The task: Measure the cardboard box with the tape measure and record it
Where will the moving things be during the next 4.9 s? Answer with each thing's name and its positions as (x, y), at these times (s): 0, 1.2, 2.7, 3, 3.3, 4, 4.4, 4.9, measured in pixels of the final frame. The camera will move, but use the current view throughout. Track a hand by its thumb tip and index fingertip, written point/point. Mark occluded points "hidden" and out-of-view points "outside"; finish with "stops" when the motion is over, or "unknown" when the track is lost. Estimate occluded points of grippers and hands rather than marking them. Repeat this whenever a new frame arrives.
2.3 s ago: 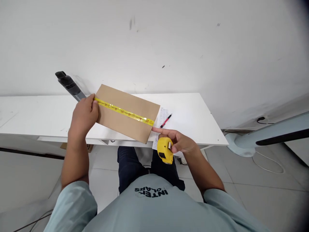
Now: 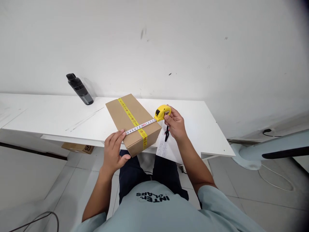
yellow tape measure: (163, 112) (162, 162) (167, 144) stops
red and black pen: (173, 125) (173, 125) (184, 125) stops
left hand: (131, 156)/(126, 134) (167, 172)/(162, 152) (171, 151)/(168, 137) stops
right hand: (165, 116)/(165, 106) (179, 140)/(182, 129) (170, 122)/(172, 129) (171, 123)/(173, 129) (172, 123)/(174, 129) stops

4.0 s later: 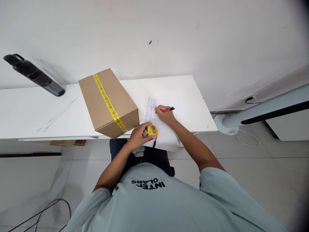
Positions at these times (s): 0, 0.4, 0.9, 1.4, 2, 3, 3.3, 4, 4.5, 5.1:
yellow tape measure: (151, 131) (151, 131) (151, 131) (151, 131) (151, 131) (128, 144) (138, 123) (140, 98) (141, 97) (141, 123)
red and black pen: (166, 110) (166, 110) (166, 109) (167, 109) (163, 113) (124, 126) stops
left hand: (155, 137)/(152, 124) (155, 138)/(152, 124) (155, 138)/(152, 124) (155, 138)/(152, 124) (155, 138)/(152, 124) (124, 154)/(123, 150) (84, 148)/(84, 148) (95, 136)/(95, 122) (100, 138)/(100, 136) (139, 143)/(130, 126)
right hand: (155, 108)/(160, 114) (155, 107)/(159, 114) (154, 107)/(159, 114) (157, 107)/(161, 114) (158, 105)/(157, 105) (123, 156)/(125, 138) (130, 134)/(135, 118) (137, 104)/(142, 87) (138, 107)/(143, 88) (137, 130)/(143, 112)

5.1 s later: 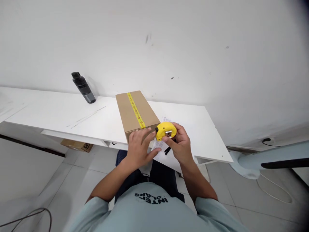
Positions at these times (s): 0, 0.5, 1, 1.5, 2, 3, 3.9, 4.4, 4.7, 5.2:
cardboard box with yellow tape: (137, 116) (132, 118) (118, 118) (131, 121) stops
yellow tape measure: (166, 131) (183, 125) (174, 121) (171, 123) (160, 138) (173, 109) (170, 114) stops
left hand: (161, 148)/(156, 132) (159, 134)/(151, 125) (112, 139)/(101, 129) (110, 132)/(100, 119) (153, 150)/(155, 147) (97, 130)/(100, 123) (100, 130)/(102, 124) (96, 126)/(90, 117) (99, 127)/(98, 122) (105, 132)/(104, 125)
right hand: (162, 136)/(168, 124) (179, 128)/(187, 124) (172, 124)/(177, 119) (169, 126)/(175, 119) (157, 143)/(160, 133) (171, 113)/(177, 103) (167, 119)/(176, 107) stops

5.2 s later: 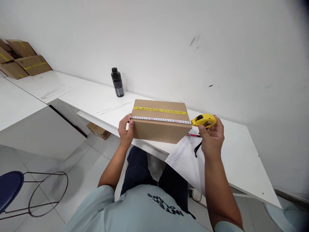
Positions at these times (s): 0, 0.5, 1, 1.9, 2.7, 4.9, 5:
yellow tape measure: (204, 121) (205, 120) (205, 117) (195, 119) (140, 117) (214, 142) (206, 142)
left hand: (131, 121)/(131, 116) (131, 122)/(130, 116) (131, 121)/(129, 113) (131, 122)/(129, 115) (134, 127)/(131, 118) (129, 117)/(136, 116) (129, 114)/(130, 113)
right hand: (198, 126)/(211, 115) (198, 125)/(212, 115) (199, 123)/(211, 113) (189, 125)/(204, 114) (136, 122)/(138, 111) (223, 144)/(206, 141) (213, 146)/(199, 143)

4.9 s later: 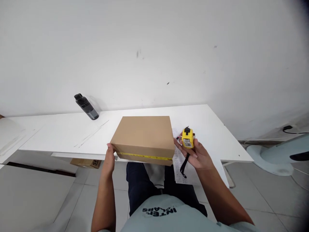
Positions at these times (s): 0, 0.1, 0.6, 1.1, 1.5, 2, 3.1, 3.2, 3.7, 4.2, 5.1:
cardboard box with yellow tape: (143, 139) (139, 138) (136, 139) (137, 132) stops
yellow tape measure: (188, 137) (182, 141) (175, 141) (180, 150) (158, 161) (176, 135) (166, 131) (166, 131) (165, 135) (166, 163) (139, 190)
white sheet of paper with writing: (196, 159) (196, 159) (196, 159) (196, 159) (196, 159) (196, 159) (196, 159) (196, 159) (196, 159) (196, 159) (195, 151)
left hand: (108, 144)/(117, 137) (107, 140)/(111, 136) (124, 145)/(109, 140) (129, 150)/(123, 137) (142, 169)/(147, 166) (102, 153)/(99, 148) (126, 161)/(122, 151) (126, 161)/(121, 151) (120, 155)/(119, 156) (156, 171)/(157, 167) (137, 177)/(130, 170)
right hand: (194, 138)/(182, 138) (188, 142)/(177, 143) (181, 138)/(174, 142) (182, 152)/(175, 148) (157, 165)/(154, 157) (176, 137)/(180, 126) (168, 134)/(170, 124) (168, 134)/(170, 124) (166, 139)/(168, 129) (168, 164)/(166, 154) (196, 129)/(190, 124)

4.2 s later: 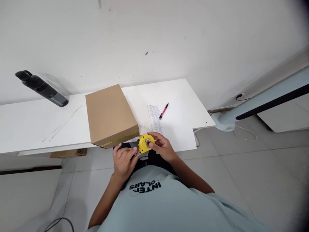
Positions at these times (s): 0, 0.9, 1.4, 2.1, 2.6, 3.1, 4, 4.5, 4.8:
yellow tape measure: (146, 143) (125, 170) (120, 170) (73, 123) (84, 117) (100, 114) (109, 116) stops
red and black pen: (164, 111) (164, 111) (163, 96) (183, 111) (175, 113) (172, 107) stops
white sheet of paper with writing: (171, 126) (172, 127) (171, 126) (172, 127) (169, 130) (168, 122) stops
left hand: (137, 152)/(138, 148) (121, 161)/(113, 155) (121, 158)/(120, 160) (61, 107)/(61, 114) (64, 110)/(59, 118) (94, 108)/(85, 112) (110, 114)/(100, 115) stops
right hand: (148, 144)/(146, 134) (173, 106)/(168, 102) (168, 105)/(166, 106) (166, 108)/(166, 111) (158, 111)/(163, 117) (156, 106)/(162, 112) (158, 109)/(165, 113) stops

